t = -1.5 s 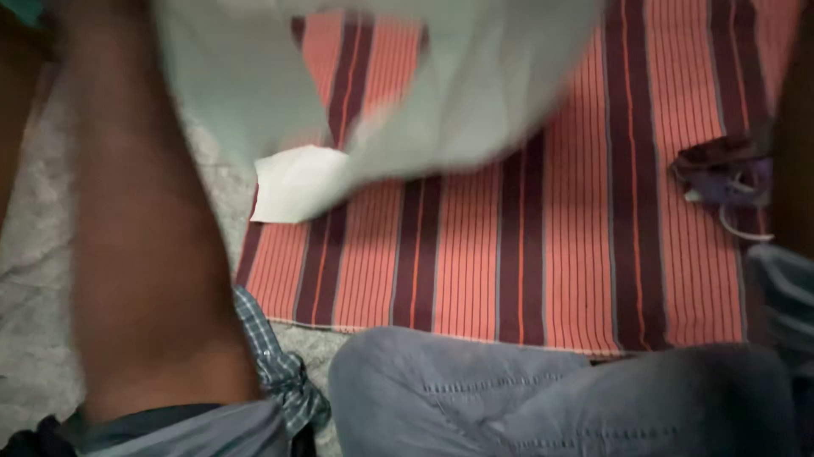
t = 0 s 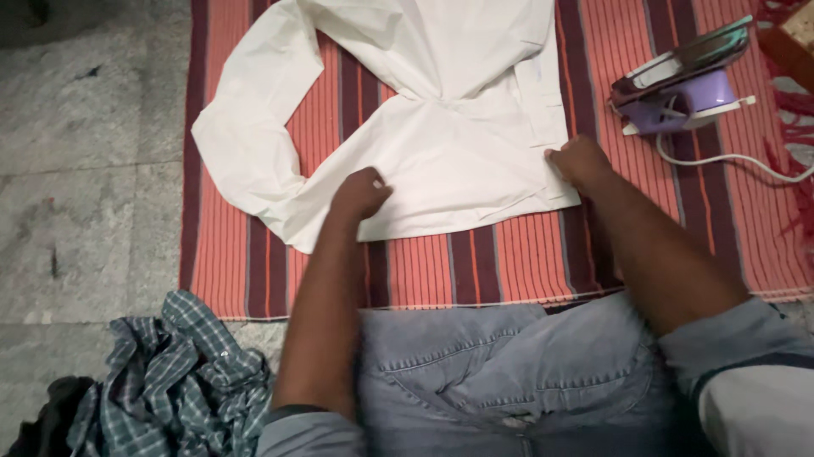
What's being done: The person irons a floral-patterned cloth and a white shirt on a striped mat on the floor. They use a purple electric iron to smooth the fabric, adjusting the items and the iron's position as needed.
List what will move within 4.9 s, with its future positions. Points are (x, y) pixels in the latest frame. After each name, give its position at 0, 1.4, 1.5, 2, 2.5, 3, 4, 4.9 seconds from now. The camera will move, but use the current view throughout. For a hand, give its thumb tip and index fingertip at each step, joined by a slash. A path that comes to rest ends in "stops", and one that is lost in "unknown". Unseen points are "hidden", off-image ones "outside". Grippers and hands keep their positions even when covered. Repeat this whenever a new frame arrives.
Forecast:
white trousers: (420, 112) (436, 130) (441, 133) (441, 132) (443, 128) (427, 102) (430, 113) (437, 105)
left hand: (388, 192)/(378, 186) (415, 90)/(405, 100) (418, 75)/(412, 88) (417, 73)/(401, 83) (421, 89)/(403, 85) (373, 208)/(393, 216) (372, 211)/(379, 216) (429, 211)/(431, 211)
right hand: (546, 157)/(562, 159) (581, 205)/(590, 199) (582, 210)/(593, 204) (586, 194)/(599, 191) (566, 129)/(581, 130) (572, 182)/(575, 169) (566, 202)/(572, 193) (577, 201)/(572, 192)

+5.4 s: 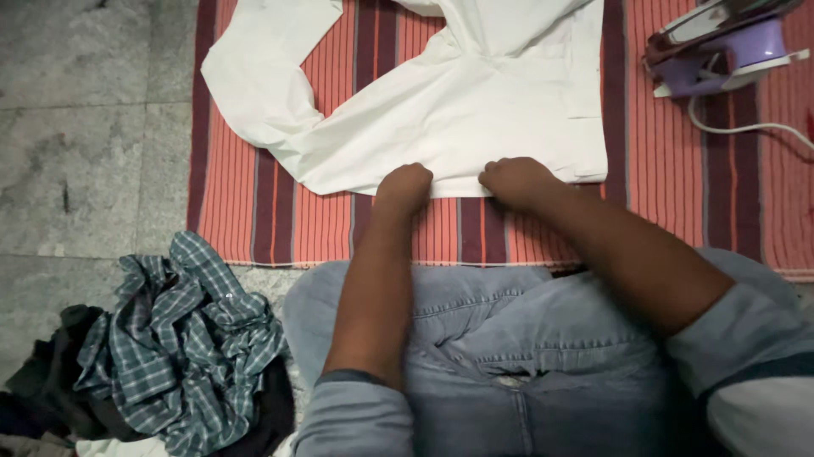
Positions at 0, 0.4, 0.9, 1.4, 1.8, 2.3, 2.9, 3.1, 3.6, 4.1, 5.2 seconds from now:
white trousers: (460, 69) (455, 74) (456, 67) (444, 73) (444, 73) (444, 73) (457, 82) (453, 88) (459, 85) (457, 94) (447, 94)
left hand: (415, 191)/(418, 191) (418, 209)/(418, 197) (416, 204)/(421, 198) (472, 138)/(478, 113) (501, 131)/(482, 82) (482, 96)/(470, 51) (481, 93)/(491, 74) (489, 101)/(493, 79) (495, 101)/(501, 80) (492, 106)/(497, 84) (489, 107)/(495, 87)
right hand: (495, 188)/(493, 186) (495, 206)/(494, 194) (496, 209)/(492, 196) (479, 155)/(481, 115) (505, 138)/(551, 105) (574, 107)/(629, 67) (549, 137)/(543, 147) (563, 80)/(569, 64) (581, 8)/outside (623, 56)/(648, 36) (493, 94)/(516, 97)

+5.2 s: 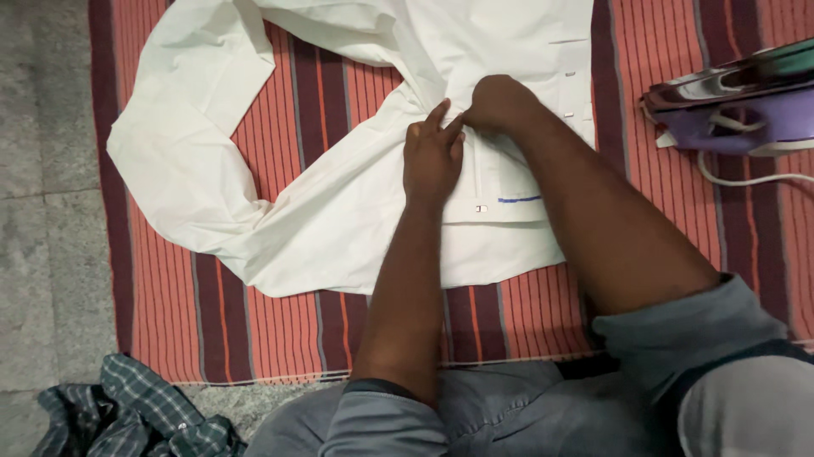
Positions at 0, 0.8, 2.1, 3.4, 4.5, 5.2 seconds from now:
left hand: (460, 137)/(465, 115) (479, 122)/(473, 100) (466, 124)/(453, 100) (526, 133)/(524, 109) (330, 185)/(313, 177) (381, 183)/(370, 154)
right hand: (464, 119)/(489, 119) (507, 123)/(515, 131) (515, 134)/(517, 129) (520, 100)/(548, 103) (587, 214)/(594, 195) (579, 213)/(586, 208)

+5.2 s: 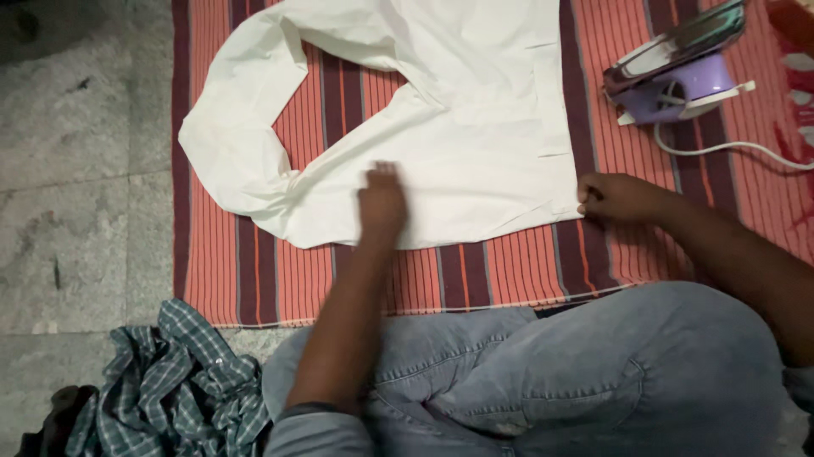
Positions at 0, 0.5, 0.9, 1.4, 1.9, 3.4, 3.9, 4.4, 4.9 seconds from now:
white trousers: (417, 117) (401, 121) stops
purple electric iron: (675, 77) (645, 75) (591, 112) (548, 170) (534, 173) (511, 168) (514, 168) (508, 163) (529, 175)
left hand: (394, 190)/(383, 165) (535, 247)/(532, 205) (524, 243)/(514, 200) (471, 223)/(463, 189) (469, 228)/(456, 188) (460, 208)/(453, 174) (442, 153)/(432, 120) (442, 150)/(431, 116) (440, 150)/(428, 115)
right hand: (581, 205)/(587, 200) (637, 109)/(653, 92) (597, 107)/(609, 99) (543, 151)/(572, 152) (529, 158)/(549, 149) (515, 128)/(540, 139) (506, 129)/(531, 146) (505, 122)/(529, 140) (535, 134)/(558, 155)

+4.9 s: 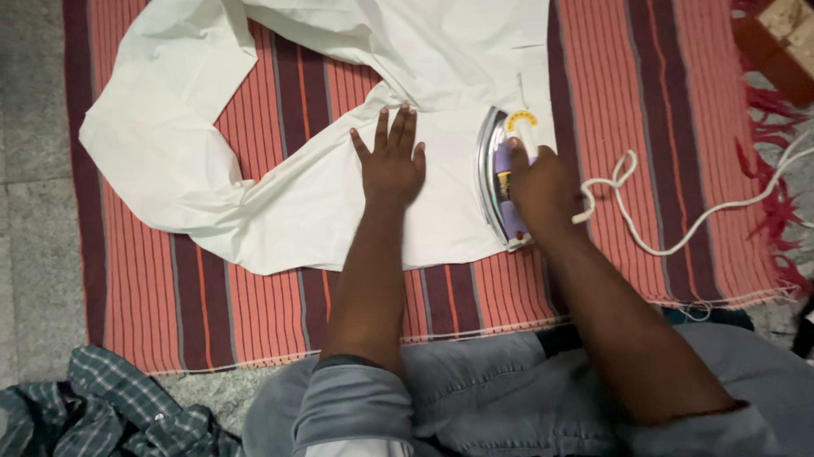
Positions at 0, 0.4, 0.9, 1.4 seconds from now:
purple electric iron: (513, 178) (509, 176) (558, 133) (627, 166)
left hand: (419, 146)/(410, 109) (415, 143)/(407, 107) (412, 140)/(405, 104) (501, 169)/(514, 139)
right hand: (514, 141)/(531, 165) (518, 143)/(531, 164) (587, 95)/(580, 124) (632, 131)/(648, 145)

